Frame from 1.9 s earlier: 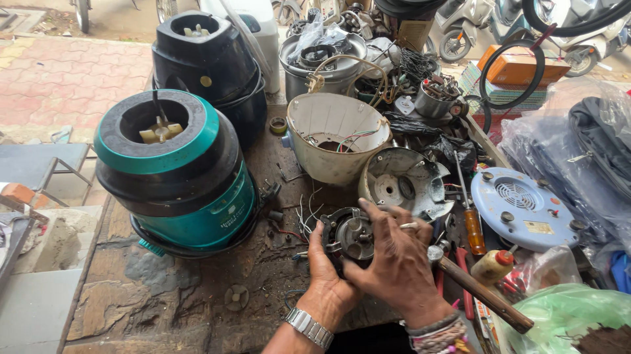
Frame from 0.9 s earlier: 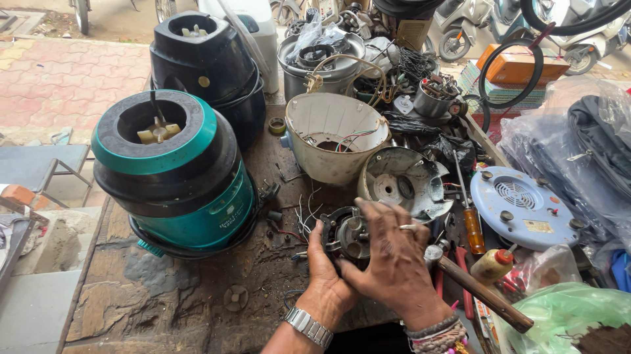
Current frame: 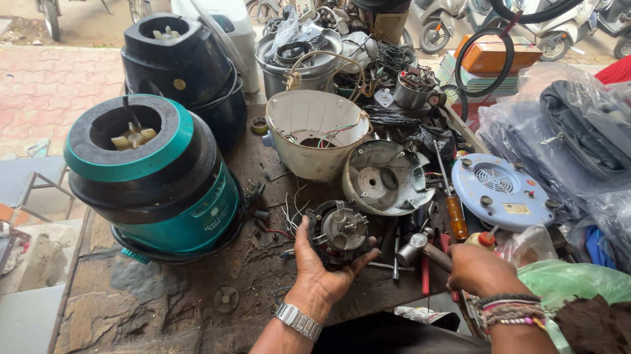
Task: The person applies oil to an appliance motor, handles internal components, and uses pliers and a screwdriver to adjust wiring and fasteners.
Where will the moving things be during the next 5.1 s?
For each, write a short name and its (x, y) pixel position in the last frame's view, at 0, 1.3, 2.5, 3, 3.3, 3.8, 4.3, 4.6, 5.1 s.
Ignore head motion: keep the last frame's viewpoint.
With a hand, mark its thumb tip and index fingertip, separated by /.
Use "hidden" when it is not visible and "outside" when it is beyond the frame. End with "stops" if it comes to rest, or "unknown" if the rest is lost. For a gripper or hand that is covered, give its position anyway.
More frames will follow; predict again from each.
electric mixer motor with white wires: (340, 233) (323, 213) (324, 217) (340, 228) (347, 236) stops
hammer with wooden handle: (439, 258) (378, 260) (439, 256) (456, 286) stops
left hand: (303, 216)/(349, 217) (287, 205)/(327, 200) (286, 208)/(333, 202) (303, 214)/(347, 210) (314, 219)/(349, 218) (316, 217)/(349, 215) (317, 215)/(347, 217) (318, 214)/(346, 214) (319, 213)/(343, 214)
right hand: (459, 283)/(456, 270) (381, 274)/(382, 252) (439, 266)/(454, 251) (367, 268)/(398, 200) (339, 259)/(370, 191) (343, 272)/(358, 202) (337, 270)/(362, 199) (341, 270)/(357, 204) (338, 272)/(363, 203)

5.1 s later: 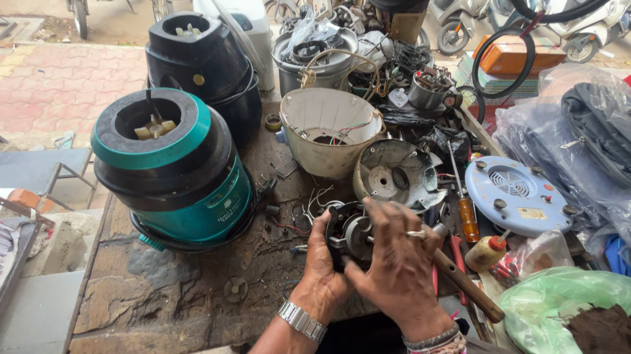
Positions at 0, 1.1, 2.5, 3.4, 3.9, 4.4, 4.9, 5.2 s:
electric mixer motor with white wires: (351, 234) (345, 213) (346, 237) (340, 237) (350, 241) (355, 229) (354, 246) (355, 248)
left hand: (328, 208)/(351, 210) (336, 210)/(335, 184) (359, 252)/(328, 198) (360, 252)/(328, 196) (364, 257)/(331, 205) (354, 246)/(347, 202) (360, 230)/(342, 202) (354, 213)/(352, 200)
right hand: (345, 266)/(371, 197) (418, 212)/(402, 209) (369, 230)/(371, 217) (344, 221)/(351, 203) (380, 215)/(382, 206) (289, 275)/(285, 226) (401, 213)/(401, 203) (376, 208)/(401, 176)

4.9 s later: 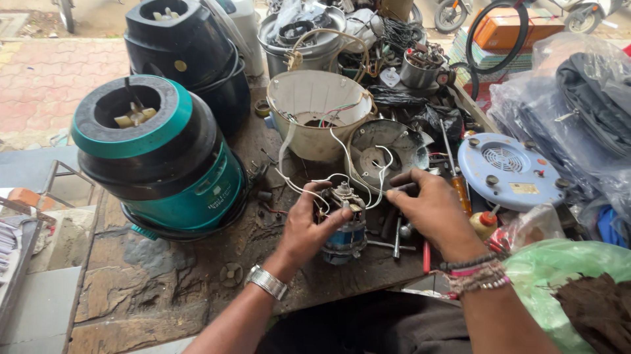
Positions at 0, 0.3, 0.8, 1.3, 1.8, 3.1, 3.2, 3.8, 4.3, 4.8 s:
electric mixer motor with white wires: (344, 229) (346, 231) (338, 225) (340, 228) (338, 228) (339, 225) (338, 225) (339, 228) (342, 227) (358, 219)
hammer with wooden handle: (449, 255) (449, 255) (449, 255) (449, 255) (449, 255) (449, 255) (443, 248) (408, 258) stops
red-handled pliers: (428, 251) (428, 251) (428, 251) (428, 251) (428, 251) (428, 251) (428, 251) (434, 236) (432, 235) (471, 219)
left hand: (349, 213)/(332, 187) (342, 197)/(341, 184) (309, 197)/(307, 179) (310, 210)/(306, 187) (233, 190)/(222, 184) (358, 221)/(332, 178) (357, 221)/(333, 180) (360, 230)/(328, 177) (361, 240)/(328, 174) (382, 238)/(328, 166)
right hand: (389, 195)/(390, 186) (365, 192)/(390, 160) (399, 169)/(423, 128) (363, 180)/(369, 174) (329, 211)/(347, 188) (444, 234)/(450, 228) (435, 247)/(445, 237) (422, 243)/(436, 235) (426, 244)/(437, 258) (501, 210)/(476, 210)

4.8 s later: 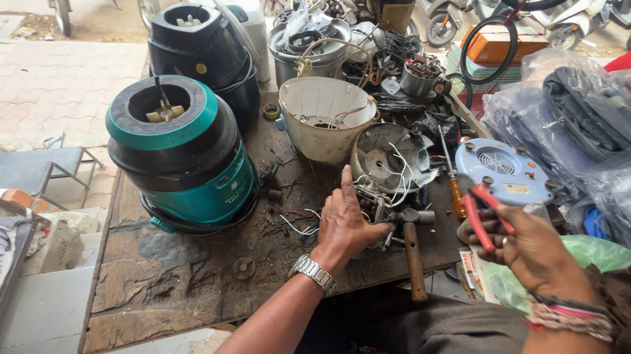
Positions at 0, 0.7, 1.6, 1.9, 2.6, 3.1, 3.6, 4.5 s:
electric mixer motor with white wires: (370, 214) (375, 216) (380, 219) (374, 222) (352, 216) (353, 221) (353, 219) (361, 226)
hammer with wooden handle: (412, 253) (412, 253) (412, 253) (412, 253) (412, 253) (412, 253) (424, 251) (438, 234)
red-handled pliers: (480, 208) (433, 204) (438, 216) (434, 218) (464, 228) (453, 228) (451, 243) (451, 243)
left hand: (392, 231)/(341, 165) (392, 236)/(350, 166) (387, 247)/(362, 166) (377, 249)/(358, 164) (369, 233)/(339, 160) (369, 198)/(350, 163) (369, 200)/(332, 168) (379, 218)/(362, 186)
right hand: (500, 206)/(477, 206) (444, 240)/(436, 210) (445, 249)/(427, 218) (451, 250)/(441, 233) (452, 255)/(466, 250) (433, 244)/(443, 238) (416, 221)/(420, 214) (439, 222)/(432, 214)

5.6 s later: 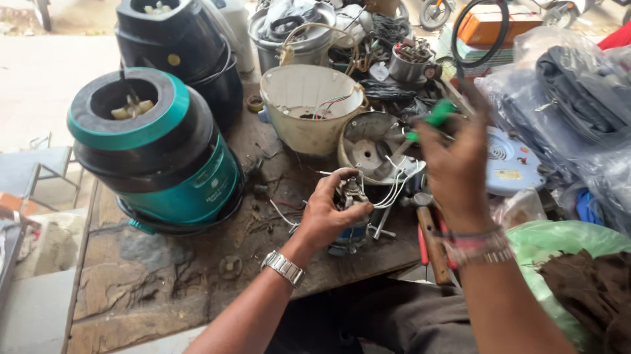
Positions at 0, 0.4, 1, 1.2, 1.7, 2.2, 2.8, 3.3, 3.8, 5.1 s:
electric mixer motor with white wires: (349, 216) (358, 218) (359, 220) (361, 220) (361, 220) (363, 219) (368, 218) (363, 216) stops
green-handled screwdriver: (419, 131) (389, 139) (385, 141) (386, 140) (381, 141) (380, 150) (388, 152) (401, 141) (395, 177) (396, 150)
left hand: (372, 212)/(358, 177) (379, 215)/(367, 177) (380, 216)/(367, 178) (382, 216)/(369, 178) (381, 217)/(370, 180) (384, 220)/(373, 182) (386, 226)/(376, 186) (384, 223)/(371, 181) (379, 219)/(365, 180) (383, 224)/(368, 183)
right hand: (421, 130)/(453, 92) (385, 136)/(397, 107) (376, 138)/(396, 111) (376, 137)/(394, 111) (368, 139)/(388, 112) (384, 114)/(377, 117) (403, 109)/(397, 130) (411, 108)/(402, 124) (378, 185)/(378, 182) (385, 147)/(398, 121)

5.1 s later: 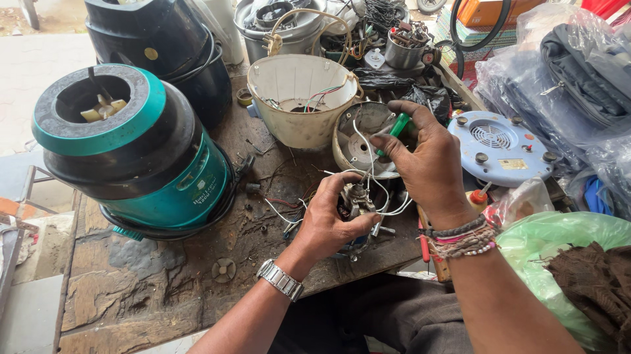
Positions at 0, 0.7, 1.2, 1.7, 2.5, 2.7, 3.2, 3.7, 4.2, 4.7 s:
electric mixer motor with white wires: (355, 218) (355, 218) (355, 215) (353, 215) (345, 215) (345, 221) (342, 219) (340, 217) stops
green-handled screwdriver: (388, 141) (383, 137) (415, 135) (376, 176) (364, 179) (365, 177) (363, 176) stops
left hand: (378, 220)/(360, 177) (378, 220)/(361, 178) (378, 220)/(360, 176) (373, 216)/(353, 170) (364, 220)/(330, 169) (336, 269)/(312, 243) (329, 238)/(302, 216) (345, 237)/(321, 209) (357, 241)/(322, 175) (357, 238)/(331, 188)
right hand: (376, 138)/(390, 108) (374, 136)/(377, 107) (410, 140)/(406, 112) (359, 185)/(364, 175) (350, 184)/(361, 180) (351, 180)/(363, 180) (348, 179)/(363, 181) (346, 178)/(360, 177) (348, 177)/(364, 177) (348, 173)/(361, 171)

